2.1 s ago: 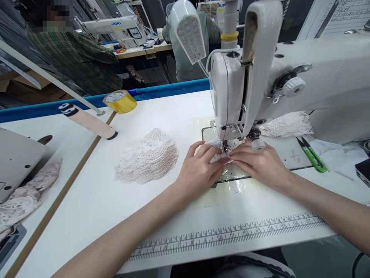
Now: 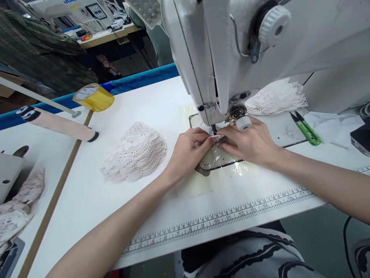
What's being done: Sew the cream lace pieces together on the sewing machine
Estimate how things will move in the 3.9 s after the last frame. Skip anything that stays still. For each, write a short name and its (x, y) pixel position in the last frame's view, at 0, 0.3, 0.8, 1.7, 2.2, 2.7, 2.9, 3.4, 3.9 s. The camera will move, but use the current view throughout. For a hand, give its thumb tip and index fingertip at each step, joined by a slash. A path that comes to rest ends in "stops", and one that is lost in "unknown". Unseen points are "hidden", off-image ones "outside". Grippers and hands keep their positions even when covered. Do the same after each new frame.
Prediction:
cream lace piece: (215, 134) (215, 134) (212, 136) (210, 133) (208, 133) (209, 132) (209, 131) (208, 131) (205, 125)
left hand: (216, 137)/(217, 146) (216, 138)/(218, 148) (217, 152)/(221, 149) (216, 156)/(221, 147) (216, 155)/(221, 147) (217, 154)/(219, 146) (216, 152)/(218, 144) (216, 151)/(217, 142) (207, 148)/(206, 135)
right hand: (222, 138)/(222, 135) (224, 135)/(223, 135) (229, 141)/(223, 146) (230, 142)/(224, 146) (226, 147)/(223, 145) (225, 146)/(221, 142) (225, 145)/(220, 140) (224, 144)/(218, 136) (229, 141)/(220, 135)

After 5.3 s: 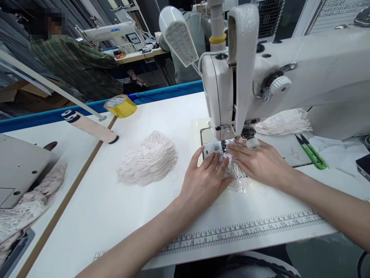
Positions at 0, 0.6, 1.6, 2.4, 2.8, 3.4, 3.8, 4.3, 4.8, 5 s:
cream lace piece: (233, 168) (233, 165) (231, 163) (229, 162) (229, 158) (226, 151) (224, 149) (221, 145) (217, 141) (214, 138)
left hand: (233, 175)/(229, 160) (233, 174)/(228, 157) (223, 176)/(228, 165) (221, 167)/(227, 159) (220, 163)/(225, 154) (224, 166)/(229, 158) (225, 173)/(229, 163) (224, 165)/(225, 154) (223, 162)/(223, 148) (220, 160)/(216, 146)
right hand: (237, 158)/(229, 150) (236, 158)/(229, 148) (244, 169)/(231, 171) (241, 164)/(230, 165) (237, 163)/(229, 164) (238, 159)/(228, 159) (236, 164)/(230, 164) (236, 158)/(229, 156) (236, 154)/(234, 149) (239, 151)/(236, 146)

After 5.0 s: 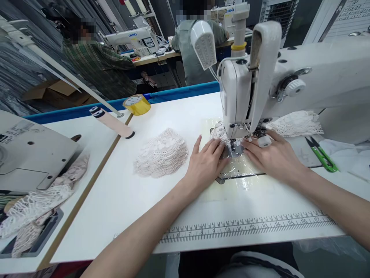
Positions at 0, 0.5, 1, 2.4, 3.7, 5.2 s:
cream lace piece: (224, 136) (220, 182) (226, 176) (221, 178) (230, 173) (224, 196)
left hand: (230, 158)/(226, 144) (224, 167)/(219, 158) (226, 156)/(219, 163) (224, 165)/(223, 161) (229, 170)/(223, 182) (231, 176)/(231, 183)
right hand: (248, 150)/(245, 145) (251, 153)/(243, 148) (235, 176)/(231, 168) (240, 172)/(237, 161) (239, 171)/(236, 168) (241, 172)/(241, 179)

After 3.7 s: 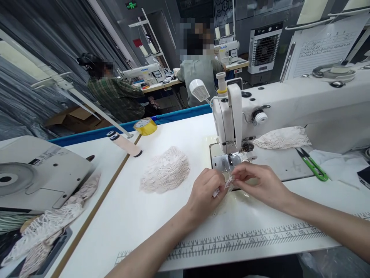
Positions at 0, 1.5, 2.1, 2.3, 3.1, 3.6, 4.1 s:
cream lace piece: (227, 185) (223, 209) (226, 175) (226, 172) (229, 169) stops
left hand: (226, 183)/(221, 193) (229, 189)/(229, 195) (233, 187)/(235, 176) (234, 184)/(236, 174) (233, 179)/(236, 166) stops
right hand: (235, 183)/(232, 180) (236, 184)/(238, 191) (235, 167)/(236, 171) (241, 170)/(234, 169) (244, 172)/(238, 168) stops

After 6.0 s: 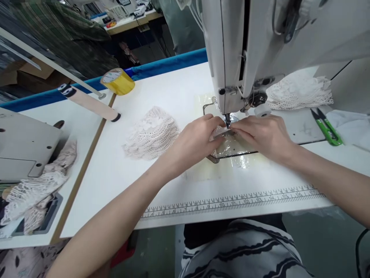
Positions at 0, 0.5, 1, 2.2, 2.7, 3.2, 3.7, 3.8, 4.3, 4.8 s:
cream lace piece: (224, 131) (225, 129) (218, 127) (215, 124) (218, 120) (218, 118) (218, 116) (218, 115) (219, 116) (218, 127)
left hand: (223, 134)/(225, 128) (224, 131)/(230, 135) (224, 145)/(231, 138) (227, 145)/(231, 136) (227, 143)/(232, 135) (227, 140)/(231, 132) (227, 139)/(231, 132) (226, 139)/(231, 132) (226, 140)/(230, 131) (213, 133)/(215, 130)
right hand: (237, 126)/(233, 130) (236, 126)/(234, 127) (241, 133)/(235, 140) (235, 138)/(234, 136) (236, 134)/(234, 134) (235, 133)/(232, 127) (234, 133)/(231, 123) (234, 133)/(231, 123) (234, 132)/(231, 123) (227, 148)/(221, 141)

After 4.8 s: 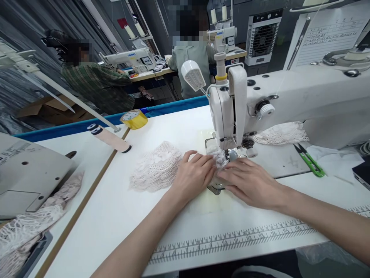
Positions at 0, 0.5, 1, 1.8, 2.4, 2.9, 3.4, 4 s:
cream lace piece: (220, 161) (237, 160) (234, 162) (236, 158) (236, 158) (235, 158) stops
left hand: (216, 166)/(217, 163) (218, 169)/(228, 165) (222, 175)/(232, 170) (222, 176)/(231, 173) (222, 174)/(230, 171) (221, 172)/(228, 166) (218, 169)/(226, 162) (216, 166)/(224, 159)
right hand: (228, 181)/(223, 173) (237, 174)/(231, 172) (236, 164)/(231, 155) (242, 169)/(235, 175) (242, 167)/(235, 173) (244, 166)/(232, 169) (243, 165)/(231, 166) (244, 164)/(231, 164)

